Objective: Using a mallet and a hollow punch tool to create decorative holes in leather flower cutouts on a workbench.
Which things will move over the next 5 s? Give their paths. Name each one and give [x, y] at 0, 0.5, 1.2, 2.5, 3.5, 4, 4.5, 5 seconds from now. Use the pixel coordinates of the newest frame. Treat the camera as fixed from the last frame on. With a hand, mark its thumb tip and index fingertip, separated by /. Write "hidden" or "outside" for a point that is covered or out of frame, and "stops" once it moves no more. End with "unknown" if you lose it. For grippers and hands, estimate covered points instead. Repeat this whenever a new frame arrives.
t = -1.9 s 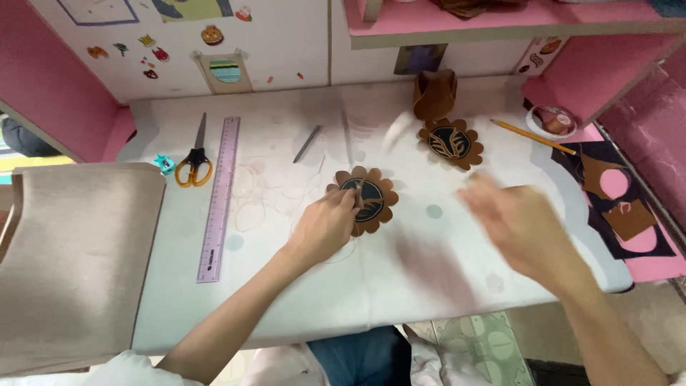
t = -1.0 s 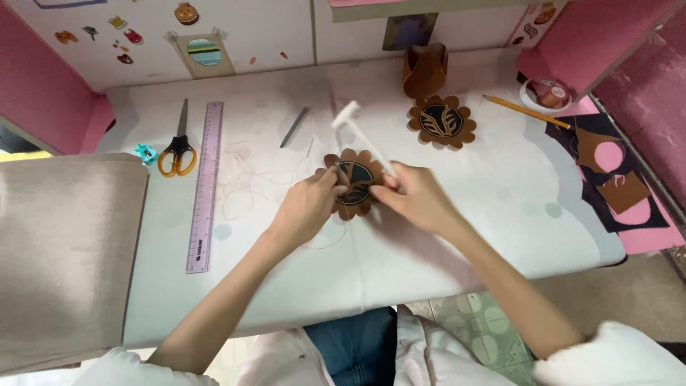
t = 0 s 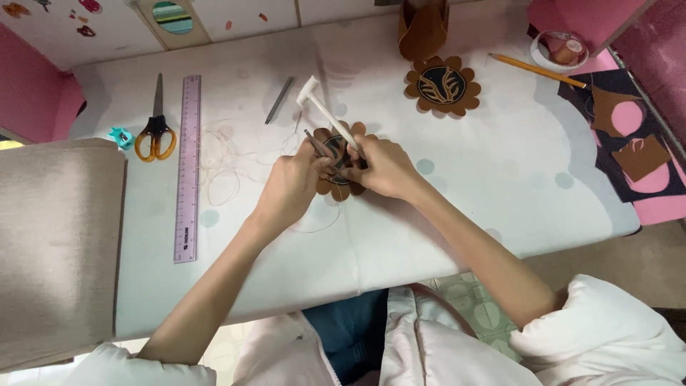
white mallet: [330, 116] [330, 116] [329, 116] [438, 68] [480, 77] [619, 20] [386, 133] [383, 152]
metal hollow punch: [318, 146] [320, 148] [322, 149] [341, 156] [341, 154] [337, 154] [337, 156] [340, 159]
left hand: [326, 161]/[317, 159] [332, 164]/[324, 169] [330, 164]/[326, 168] [342, 168]/[333, 161] [337, 168]/[332, 166] [339, 169]/[334, 160] stops
right hand: [343, 176]/[356, 163] [343, 175]/[358, 164] [343, 176]/[359, 164] [472, 138]/[465, 171] [470, 166]/[471, 183] [481, 144]/[492, 173] [443, 170]/[448, 181] [450, 173]/[449, 177]

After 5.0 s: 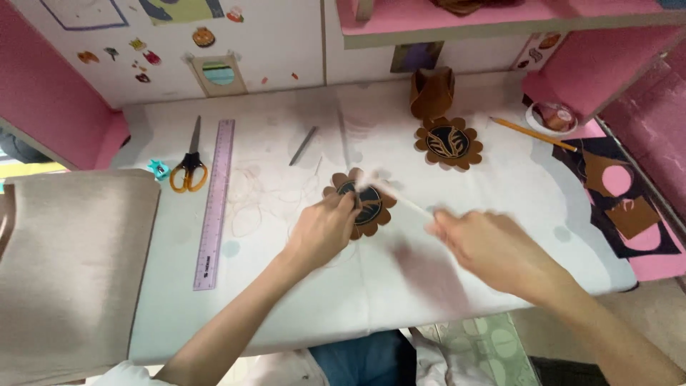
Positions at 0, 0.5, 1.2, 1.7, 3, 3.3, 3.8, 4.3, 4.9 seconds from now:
white mallet: [399, 196] [588, 127] [399, 192] [417, 143] [347, 166] [345, 166] [346, 168] [352, 164] [355, 163]
metal hollow punch: [357, 199] [356, 196] [356, 194] [354, 198] [346, 198] [342, 193] [335, 189] [325, 184] [332, 186]
left hand: [356, 210]/[352, 198] [354, 210]/[351, 198] [355, 210]/[350, 198] [355, 209]/[349, 198] [347, 209]/[338, 196] [346, 208]/[338, 204] [340, 200]/[336, 200] [335, 193]/[337, 199] [343, 197]/[346, 201]
right hand: [459, 218]/[458, 222] [488, 196]/[482, 221] [442, 225]/[451, 236] [444, 185]/[441, 204] [359, 220]/[366, 184] [361, 219]/[366, 187] [359, 220]/[369, 204] stops

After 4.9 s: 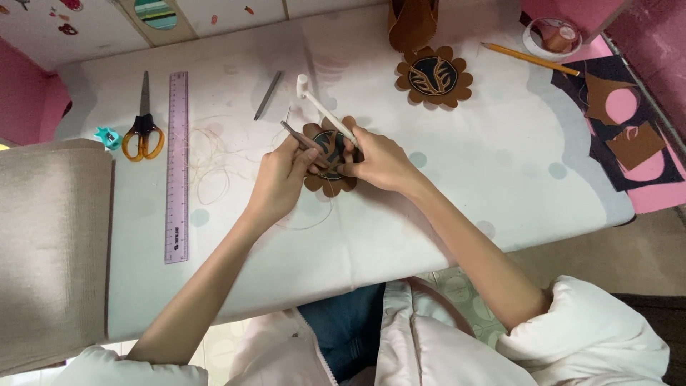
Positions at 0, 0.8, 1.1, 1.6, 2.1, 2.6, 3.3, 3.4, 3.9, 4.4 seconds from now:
white mallet: [326, 110] [325, 107] [327, 108] [325, 112] [325, 112] [326, 113] [365, 84] [397, 61] [369, 161] [405, 85]
metal hollow punch: [301, 139] [299, 136] [300, 137] [306, 141] [311, 143] [312, 144] [332, 151] stops
left hand: [315, 150]/[320, 155] [312, 145]/[317, 152] [314, 147]/[316, 151] [317, 154]/[317, 156] [322, 156]/[316, 162] [322, 157]/[316, 164] [335, 161]/[327, 151] stops
right hand: [338, 173]/[346, 154] [325, 178]/[346, 151] [335, 177]/[350, 153] [333, 175]/[348, 154] [335, 175]/[348, 155] [335, 174]/[349, 155] [390, 111]/[395, 144] [425, 111]/[422, 150] [416, 176]/[428, 193] [425, 171]/[433, 184]

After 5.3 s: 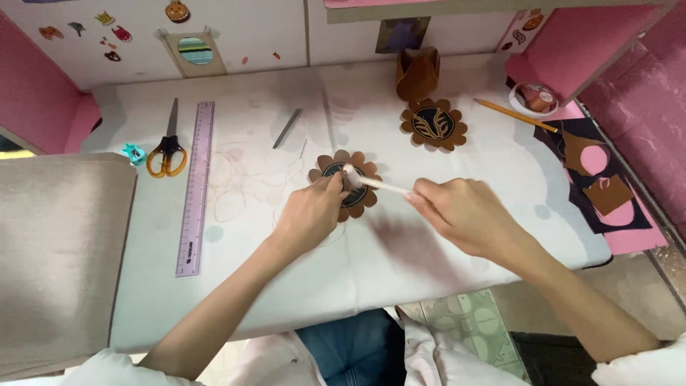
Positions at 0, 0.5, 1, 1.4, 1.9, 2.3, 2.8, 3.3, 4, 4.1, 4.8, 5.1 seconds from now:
white mallet: [381, 186] [411, 129] [491, 97] [382, 178] [452, 117] [376, 183] [411, 134] [378, 142] [415, 105] [412, 110] [340, 135] [347, 131]
metal hollow punch: [346, 181] [345, 182] [346, 179] [347, 182] [346, 183] [346, 185] [325, 168] [337, 178] [330, 173] [325, 168] [333, 177] [327, 172]
brown leather flower with black center: [344, 184] [344, 184] [344, 184] [344, 184] [344, 184] [344, 184] [339, 176] [338, 182] [341, 178] [337, 173] [331, 183] [338, 181]
left hand: [344, 196]/[340, 181] [345, 196]/[341, 180] [345, 196]/[341, 181] [345, 197]/[342, 181] [345, 197]/[341, 182] [347, 197]/[342, 185] [332, 179]/[323, 180] [337, 190]/[331, 181] [335, 181]/[328, 178] [334, 180]/[328, 178] [337, 189]/[329, 184] [330, 182]/[325, 181]
right hand: [422, 192]/[432, 201] [442, 189]/[446, 210] [457, 174]/[462, 196] [423, 190]/[434, 205] [445, 186]/[447, 212] [415, 206]/[424, 226] [441, 167]/[434, 200] [412, 183]/[416, 199] [437, 139]/[450, 181] [437, 141]/[449, 180] [336, 193]/[353, 178] [340, 182]/[354, 173]

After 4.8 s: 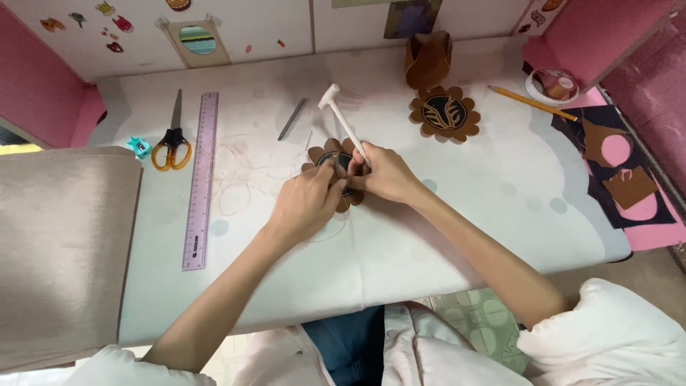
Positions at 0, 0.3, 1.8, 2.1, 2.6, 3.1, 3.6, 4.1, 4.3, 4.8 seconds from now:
white mallet: [345, 125] [352, 121] [347, 127] [345, 127] [347, 129] [418, 98] [522, 94] [530, 102] [528, 111] [528, 111]
metal hollow punch: [339, 169] [331, 164] [328, 165] [321, 155] [328, 162] [291, 131] [325, 150] [530, 130] [520, 143] [520, 143]
left hand: [343, 182]/[335, 176] [335, 174]/[330, 173] [336, 177]/[329, 184] [331, 170]/[329, 176] [336, 175]/[338, 175] [294, 148]/[308, 147] [327, 151]/[335, 146] [392, 155]/[398, 118] [307, 125]/[305, 121] [295, 139]/[293, 141]
right hand: [342, 185]/[359, 169] [346, 174]/[360, 165] [343, 191]/[359, 171] [348, 190]/[358, 172] [345, 190]/[359, 172] [418, 118]/[418, 134] [514, 100]/[525, 98] [531, 104]/[539, 103] [478, 102]/[484, 94] [339, 183]/[351, 140]

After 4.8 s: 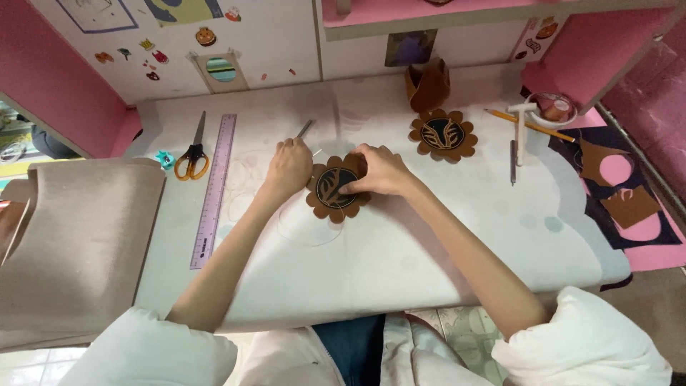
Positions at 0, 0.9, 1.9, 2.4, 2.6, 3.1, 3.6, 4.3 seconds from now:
brown leather flower with black center: [339, 188] [351, 125] [360, 123] [354, 134] [350, 142] [352, 127] [349, 140] [408, 103]
needle with tan thread: [260, 191] [260, 174] [262, 179] [261, 181] [261, 180] [265, 180] [268, 181] [302, 125]
left hand: [304, 156]/[303, 157] [323, 139]/[330, 148] [326, 155]/[331, 148] [325, 156]/[330, 150] [328, 155]/[336, 152] [299, 138]/[309, 149] [326, 152]/[331, 149] [206, 125]/[228, 122]
right hand: [338, 194]/[352, 156] [345, 149]/[353, 135] [353, 139]/[362, 130] [349, 141]/[352, 133] [347, 145]/[340, 141] [344, 145]/[349, 140] [340, 149]/[347, 146] [397, 117]/[401, 112]

